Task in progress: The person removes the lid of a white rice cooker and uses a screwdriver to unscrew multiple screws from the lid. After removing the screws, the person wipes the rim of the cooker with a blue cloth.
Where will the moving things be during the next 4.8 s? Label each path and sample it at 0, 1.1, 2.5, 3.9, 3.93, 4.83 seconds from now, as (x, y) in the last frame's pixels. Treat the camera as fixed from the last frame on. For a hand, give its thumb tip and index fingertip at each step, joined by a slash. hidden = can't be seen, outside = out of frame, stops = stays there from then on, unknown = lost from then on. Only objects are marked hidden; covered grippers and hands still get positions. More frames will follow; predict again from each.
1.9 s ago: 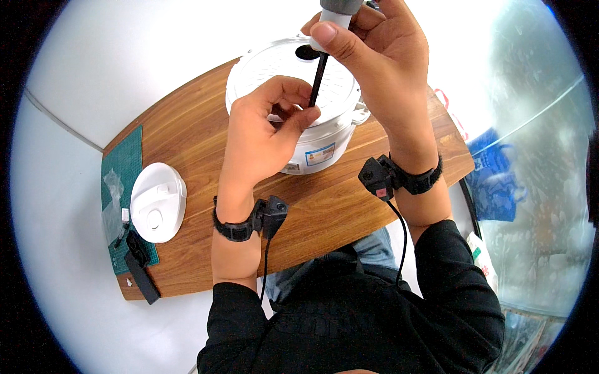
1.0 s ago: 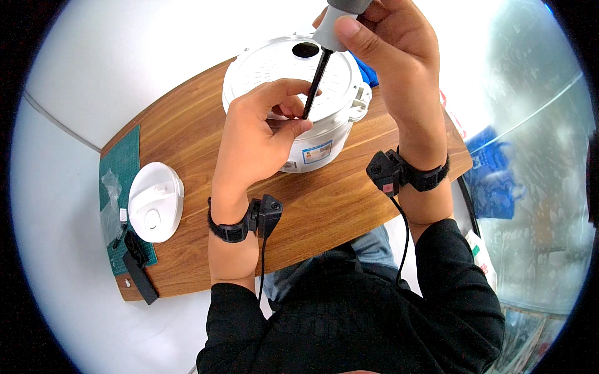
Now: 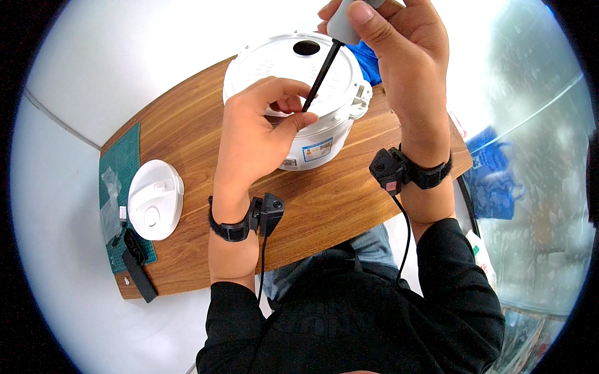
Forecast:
grey-handled screwdriver: (346, 23) (459, 117) (431, 92) (358, 32) (360, 33) (367, 37)
white rice cooker: (298, 101) (298, 101) (298, 101) (303, 90) stops
left hand: (309, 119)/(307, 98) (395, 136)/(394, 134) (271, 158)/(258, 103) (302, 138)/(296, 105) (303, 137)/(298, 105) (298, 135)/(302, 106)
right hand: (355, 0)/outside (467, 111)/(466, 105) (448, 84)/(439, 70) (374, 17)/(369, 1) (377, 18)/(373, 2) (375, 4)/outside

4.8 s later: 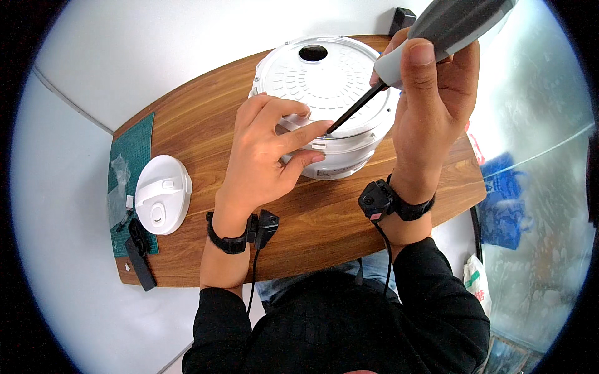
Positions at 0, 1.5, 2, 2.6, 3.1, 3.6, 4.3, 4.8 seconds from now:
grey-handled screwdriver: (401, 64) (333, 49) (338, 52) (339, 48) (339, 55) (346, 42) (365, 45) (359, 49)
left hand: (312, 155)/(320, 126) (328, 123)/(337, 116) (330, 117)/(332, 111) (327, 118)/(334, 109) (331, 121)/(338, 116) (328, 114)/(331, 112) (337, 124)/(336, 110) (333, 118)/(333, 110)
right hand: (416, 30)/(439, 2) (317, 79)/(325, 16) (324, 74)/(333, 13) (363, 51)/(337, 6) (339, 56)/(307, 30) (342, 46)/(340, 16) (374, 42)/(369, 2) (385, 35)/outside

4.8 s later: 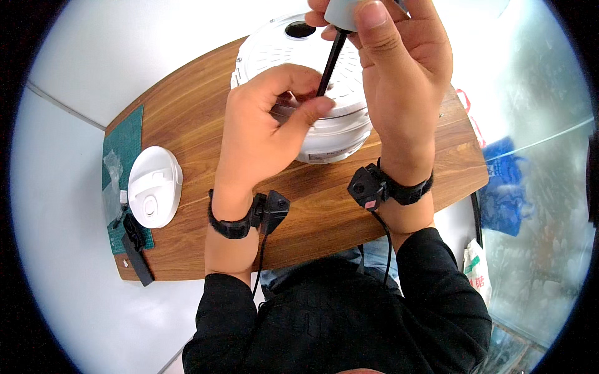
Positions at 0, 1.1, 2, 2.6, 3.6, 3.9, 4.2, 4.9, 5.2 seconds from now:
grey-handled screwdriver: (344, 17) (325, 14) (394, 21) (423, 34) (496, 165) (488, 161) (490, 161) (493, 148) (456, 118)
small silver screw: hidden hidden (310, 102) hidden hidden hidden hidden (435, 157) (435, 157)
left hand: (322, 97)/(321, 88) (322, 105)/(320, 96) (313, 110)/(321, 81) (293, 107)/(320, 81) (421, 155)/(418, 152) (420, 150)/(422, 146) (420, 151)/(424, 148) (393, 200)/(406, 185) (279, 174)/(270, 129)
right hand: outside (335, 6)/outside (415, 0)/outside (457, 15)/outside (504, 159)/(498, 151) (494, 154)/(489, 148) (493, 154)/(489, 148) (500, 140)/(492, 127) (447, 122)/(436, 99)

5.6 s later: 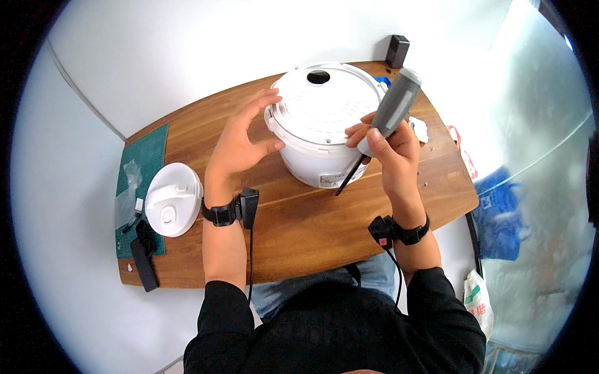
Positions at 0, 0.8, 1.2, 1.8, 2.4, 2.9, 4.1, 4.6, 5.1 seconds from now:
grey-handled screwdriver: (382, 127) (390, 109) (386, 96) (355, 63) (341, 65) (335, 59) (324, 57) stops
white rice cooker: (326, 123) (318, 128) (319, 128) (307, 118) stops
small silver screw: (277, 109) (277, 109) (277, 109) (277, 109) (277, 109) (316, 136) (319, 136) hidden hidden
left hand: (288, 149)/(282, 99) (279, 161)/(276, 116) (314, 178)/(305, 143) (333, 156)/(319, 131) (334, 154)/(319, 129) (310, 119)/(316, 100) (325, 120)/(328, 111) (323, 121)/(317, 118) (325, 120)/(319, 119)
right hand: (367, 130)/(363, 119) (384, 97)/(376, 98) (389, 87)/(370, 73) (353, 41)/(348, 36) (339, 61)/(321, 40) (326, 68)/(321, 46) (326, 57)/(311, 53) (324, 62)/(316, 60) (307, 67)/(324, 42)

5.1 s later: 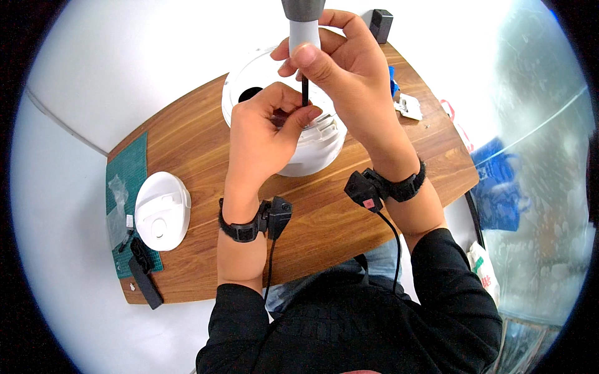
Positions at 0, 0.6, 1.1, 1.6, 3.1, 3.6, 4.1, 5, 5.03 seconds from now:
grey-handled screwdriver: (304, 34) (314, 31) (319, 32) (325, 31) (326, 48) (354, 38) (461, 119) (483, 161) (484, 161)
left hand: (312, 108)/(304, 108) (313, 109)/(308, 105) (313, 112)/(311, 106) (316, 111)/(305, 105) (307, 124)/(309, 113) (312, 114)/(313, 103) (373, 153)/(390, 140) (418, 172)/(418, 170) (418, 172)/(418, 170)
right hand: (285, 50)/(302, 20) (289, 48)/(290, 20) (302, 36)/(295, 22) (318, 33)/outside (337, 37)/outside (347, 29)/outside (475, 110)/(469, 88) (493, 153)/(492, 149) (492, 154)/(492, 149)

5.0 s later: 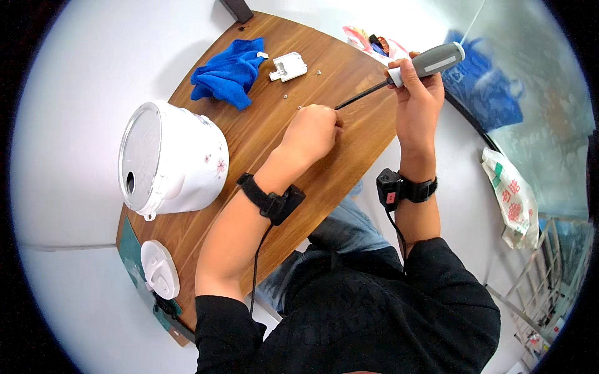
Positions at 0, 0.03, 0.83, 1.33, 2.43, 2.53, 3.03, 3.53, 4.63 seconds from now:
grey-handled screwdriver: (402, 75) (404, 75) (360, 73) (166, 169) (140, 135) (124, 138) (105, 137) (103, 146) (97, 153)
white rice cooker: (172, 160) (172, 160) (172, 160) (163, 164) (162, 166) (160, 168) (144, 182) stops
left hand: (335, 129)/(336, 126) (335, 129)/(337, 126) (270, 212)/(267, 181) (153, 212)/(123, 186) (188, 188)/(161, 188) (185, 189)/(159, 185) (155, 175)/(155, 164) (158, 176)/(156, 164) (158, 170)/(156, 161)
right hand: (408, 58)/(408, 52) (408, 59)/(409, 52) (362, 51)/(355, 41) (154, 189)/(155, 152) (119, 137)/(133, 120) (102, 141)/(118, 122) (81, 144)/(99, 118) (83, 151)/(93, 126) (90, 172)/(91, 138)

